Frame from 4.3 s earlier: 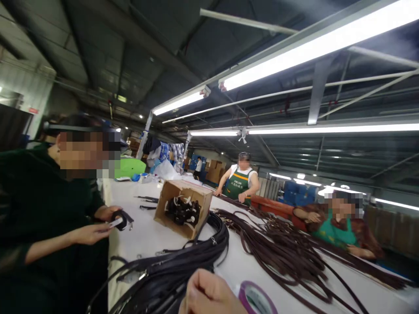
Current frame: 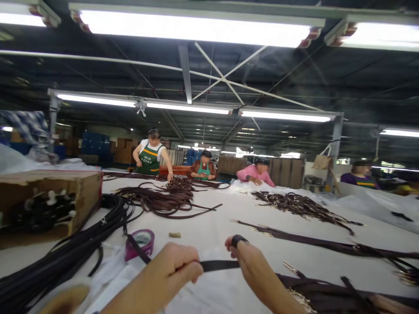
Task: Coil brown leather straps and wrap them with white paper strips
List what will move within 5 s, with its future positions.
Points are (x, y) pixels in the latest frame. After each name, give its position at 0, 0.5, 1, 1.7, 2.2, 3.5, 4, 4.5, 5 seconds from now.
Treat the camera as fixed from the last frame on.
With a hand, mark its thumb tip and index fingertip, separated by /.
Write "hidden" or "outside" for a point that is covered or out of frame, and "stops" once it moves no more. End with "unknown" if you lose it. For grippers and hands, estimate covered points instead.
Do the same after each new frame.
dark brown leather strap with metal clasp: (219, 265) (210, 292) (237, 225) (217, 246) (253, 224) (217, 269) (213, 309) (240, 227) (230, 196)
left hand: (198, 266)/(189, 285) (200, 277)/(195, 268) (214, 258)/(216, 259) (194, 265)/(187, 281) (209, 229)/(210, 244) (186, 281)/(189, 268) (197, 272)/(188, 296) (206, 236)/(221, 234) (202, 243)/(204, 255)

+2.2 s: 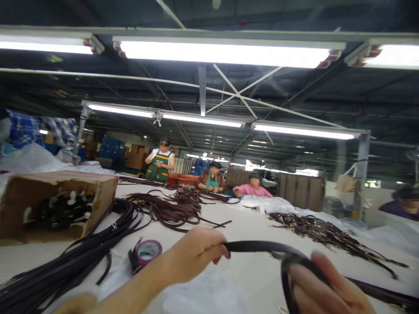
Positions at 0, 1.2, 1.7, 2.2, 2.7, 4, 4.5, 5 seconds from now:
dark brown leather strap with metal clasp: (278, 251) (238, 299) outside (267, 253) (252, 217) (256, 255) (252, 264) (246, 274)
left hand: (229, 250)/(228, 267) (207, 308)/(209, 292) (216, 298)/outside (227, 258)/(240, 257) (220, 265)/(221, 278) (185, 289)/(193, 285) outside (194, 312)/(203, 305)

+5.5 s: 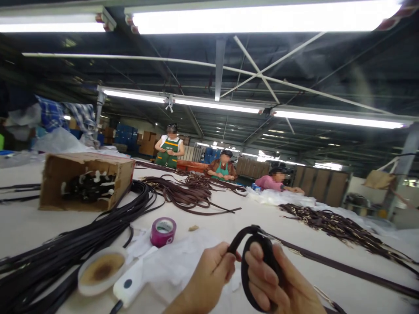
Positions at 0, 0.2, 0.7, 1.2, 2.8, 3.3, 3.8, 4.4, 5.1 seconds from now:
dark brown leather strap with metal clasp: (257, 262) (243, 254) (229, 258) (236, 264) hidden hidden outside outside outside
left hand: (235, 252)/(239, 265) (233, 256)/(236, 278) (212, 245)/(214, 257) (209, 254)/(212, 269) unknown
right hand: (272, 245)/(256, 260) (262, 240)/(240, 248) (241, 233)/(239, 249) (241, 239)/(238, 259) unknown

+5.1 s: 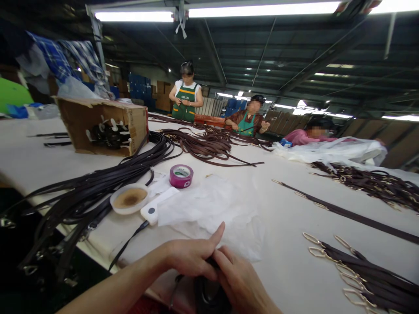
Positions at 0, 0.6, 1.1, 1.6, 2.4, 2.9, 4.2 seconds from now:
dark brown leather strap with metal clasp: (211, 290) (212, 292) (213, 288) (213, 273) (212, 272) (209, 265) (219, 274)
white paper strip: hidden hidden hidden hidden (244, 224) (256, 223) (239, 258)
left hand: (217, 290)/(219, 224) (216, 283)/(214, 220) (210, 270)/(215, 242) (203, 270)/(205, 251) (200, 268)/(206, 259) (200, 262)/(205, 257) (210, 262)/(217, 260)
right hand: (218, 266)/(209, 262) (216, 263)/(202, 252) (222, 263)/(210, 245) (220, 262)/(213, 243) (243, 223)/(242, 225) (270, 232)/(268, 234) (242, 271)/(237, 250)

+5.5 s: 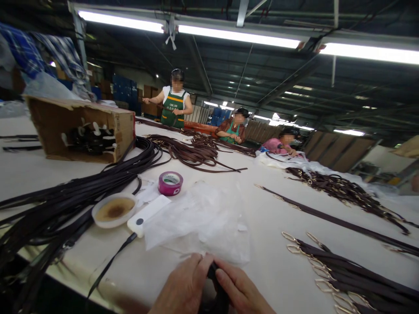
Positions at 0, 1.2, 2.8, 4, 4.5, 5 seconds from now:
dark brown leather strap with metal clasp: (213, 290) (210, 288) (212, 279) (218, 283) (221, 298) (210, 313)
white paper strip: hidden hidden hidden (207, 273) (210, 297) (211, 299)
left hand: (205, 290)/(216, 259) (200, 278)/(221, 260) (206, 278)/(218, 261) (209, 284)/(225, 262) (224, 304)/(243, 297) unknown
right hand: (214, 270)/(199, 258) (223, 242)/(214, 228) unknown

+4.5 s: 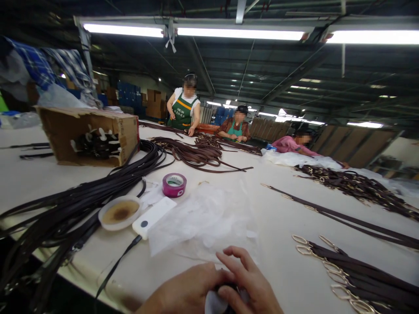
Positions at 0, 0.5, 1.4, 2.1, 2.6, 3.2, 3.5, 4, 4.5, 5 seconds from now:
dark brown leather strap with metal clasp: (226, 304) outside outside outside outside outside outside outside (208, 313) (203, 293)
white paper strip: (215, 302) (216, 304) (218, 306) hidden hidden hidden (217, 294) outside (208, 305) (213, 293)
right hand: (227, 284)/(219, 258) (219, 302)/(215, 301) (247, 305)/outside (217, 305)/(214, 308) outside/(204, 304) (213, 303)/(208, 307) (223, 286)/(216, 295) outside (215, 303)/(209, 302) (218, 286)/(217, 296)

